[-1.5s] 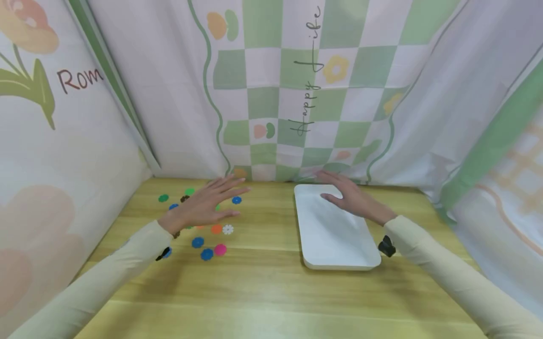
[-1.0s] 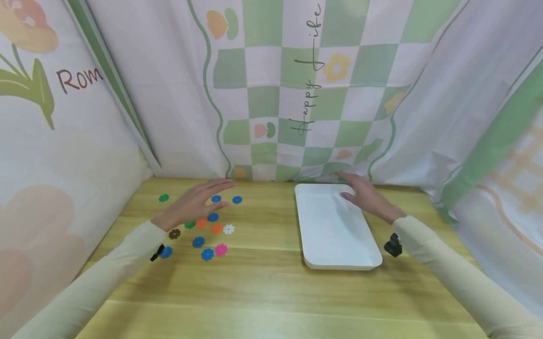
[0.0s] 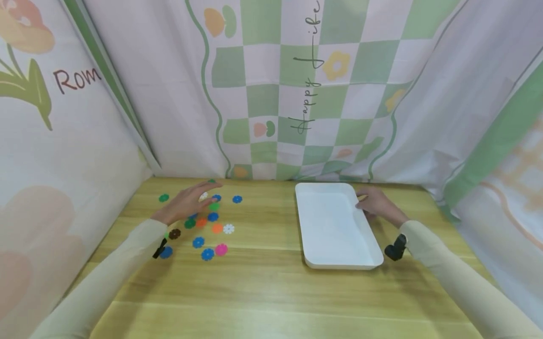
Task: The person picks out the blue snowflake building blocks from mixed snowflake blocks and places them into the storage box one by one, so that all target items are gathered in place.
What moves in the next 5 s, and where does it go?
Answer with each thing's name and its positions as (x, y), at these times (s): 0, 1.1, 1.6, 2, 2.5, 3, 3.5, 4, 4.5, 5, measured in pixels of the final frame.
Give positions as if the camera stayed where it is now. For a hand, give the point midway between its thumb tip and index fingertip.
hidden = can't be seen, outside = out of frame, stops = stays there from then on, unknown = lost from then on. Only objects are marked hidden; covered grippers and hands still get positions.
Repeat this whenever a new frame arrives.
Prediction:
white rectangular tray: (337, 225) (333, 225) (334, 225) (331, 226) (328, 226) (324, 225) (321, 225) (316, 225) stops
blue snowflake block: (216, 198) (216, 198) (216, 199) (219, 199) (227, 193) (244, 190) (277, 194) (292, 194) stops
left hand: (230, 192) (230, 194) (229, 199) (230, 196) (236, 190) (252, 188) (284, 192) (301, 191) stops
right hand: (367, 200) (367, 204) (366, 204) (364, 204) (362, 206) (358, 206) (356, 206) (351, 206) stops

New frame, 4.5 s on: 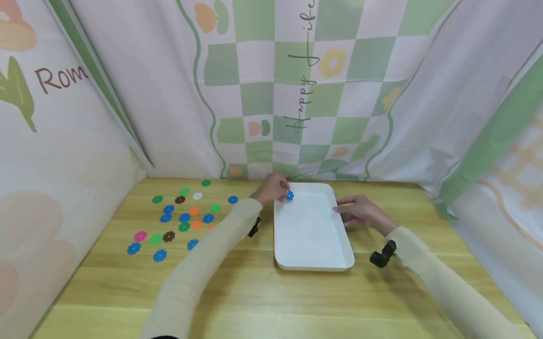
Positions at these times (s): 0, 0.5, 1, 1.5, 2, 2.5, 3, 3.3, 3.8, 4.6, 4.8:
blue snowflake block: (232, 200) (232, 200) (232, 200) (232, 200) (232, 200) (232, 200) (233, 199) (233, 200) (248, 193) (284, 201) (282, 209)
left hand: (299, 192) (297, 191) (301, 184) (276, 179) (253, 186) (244, 194) (244, 199) (244, 199) (257, 188) (294, 197) (294, 204)

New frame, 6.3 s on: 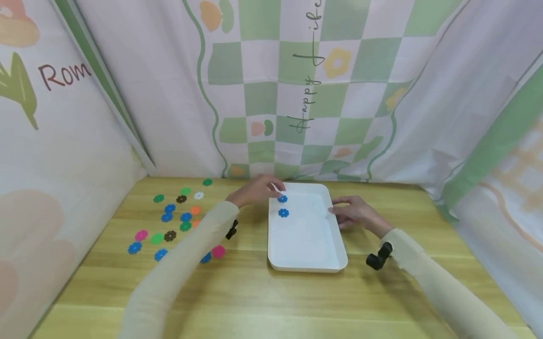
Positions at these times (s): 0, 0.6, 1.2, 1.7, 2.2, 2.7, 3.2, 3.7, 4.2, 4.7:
blue snowflake block: (210, 218) (210, 218) (210, 218) (210, 218) (210, 217) (210, 218) (210, 215) (217, 198) (240, 191) (263, 197)
left hand: (294, 193) (268, 186) (238, 193) (227, 208) (223, 216) (224, 217) (224, 215) (230, 197) (251, 188) (273, 193)

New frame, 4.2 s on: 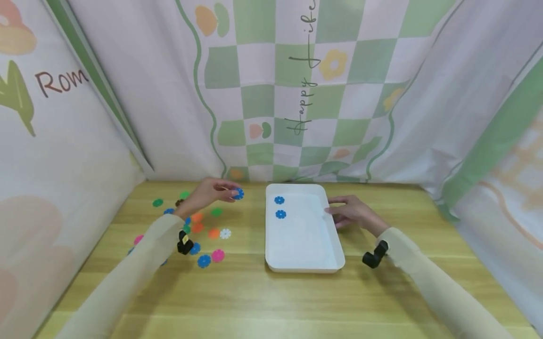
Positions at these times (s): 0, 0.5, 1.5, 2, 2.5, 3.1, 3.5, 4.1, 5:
blue snowflake block: (238, 194) (261, 200) (280, 228) stops
left hand: (250, 191) (272, 196) (294, 224) (296, 215) (289, 199) (258, 192) (225, 190) (199, 211) (198, 219)

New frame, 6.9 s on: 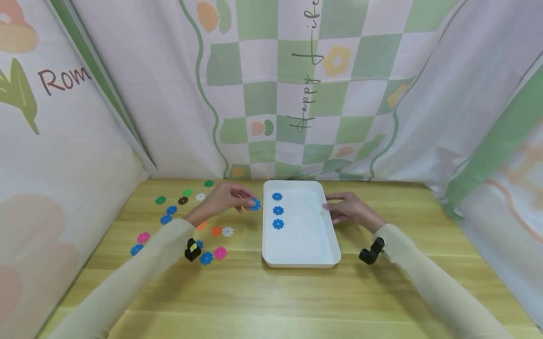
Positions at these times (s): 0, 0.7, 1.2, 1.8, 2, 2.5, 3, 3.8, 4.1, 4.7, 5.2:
blue snowflake block: (255, 204) (280, 229) (279, 237) stops
blue snowflake block: (206, 258) (206, 258) (206, 258) (206, 258) (206, 258) (206, 258) (206, 258) (210, 254) (211, 253) (211, 248) (211, 234)
left hand: (266, 202) (293, 225) (293, 232) (290, 220) (281, 213) (250, 226) (234, 247) (224, 255) (225, 254) (225, 248) (223, 231)

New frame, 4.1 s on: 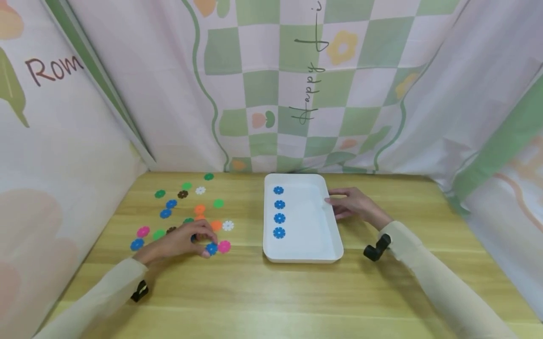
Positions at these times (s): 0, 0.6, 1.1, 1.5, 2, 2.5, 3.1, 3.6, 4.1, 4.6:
blue snowflake block: (212, 249) (212, 244) (212, 229) (223, 220) (242, 212) (271, 220) (280, 250) stops
left hand: (226, 250) (226, 243) (224, 227) (234, 216) (253, 207) (284, 216) (297, 246) (296, 247) (297, 234) (273, 209)

